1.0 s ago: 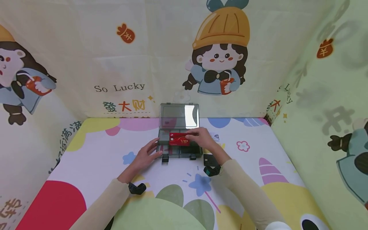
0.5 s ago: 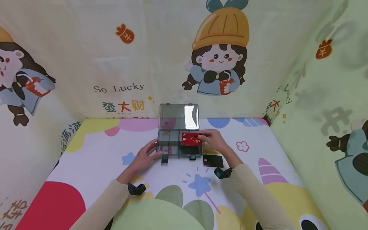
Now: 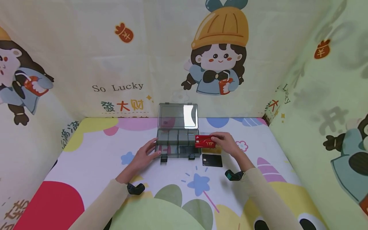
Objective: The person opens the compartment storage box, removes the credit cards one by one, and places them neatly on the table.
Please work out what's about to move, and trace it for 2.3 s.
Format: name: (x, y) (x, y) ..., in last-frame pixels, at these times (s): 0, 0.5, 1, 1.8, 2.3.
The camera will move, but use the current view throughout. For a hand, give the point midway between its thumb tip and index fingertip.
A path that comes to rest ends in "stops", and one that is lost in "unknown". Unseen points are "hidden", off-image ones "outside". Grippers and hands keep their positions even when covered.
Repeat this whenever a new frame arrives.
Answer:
red VIP credit card: (205, 142) (216, 144) (227, 145) (231, 148) (231, 148)
right hand: (211, 137) (222, 140) (234, 142) (238, 145) (237, 144)

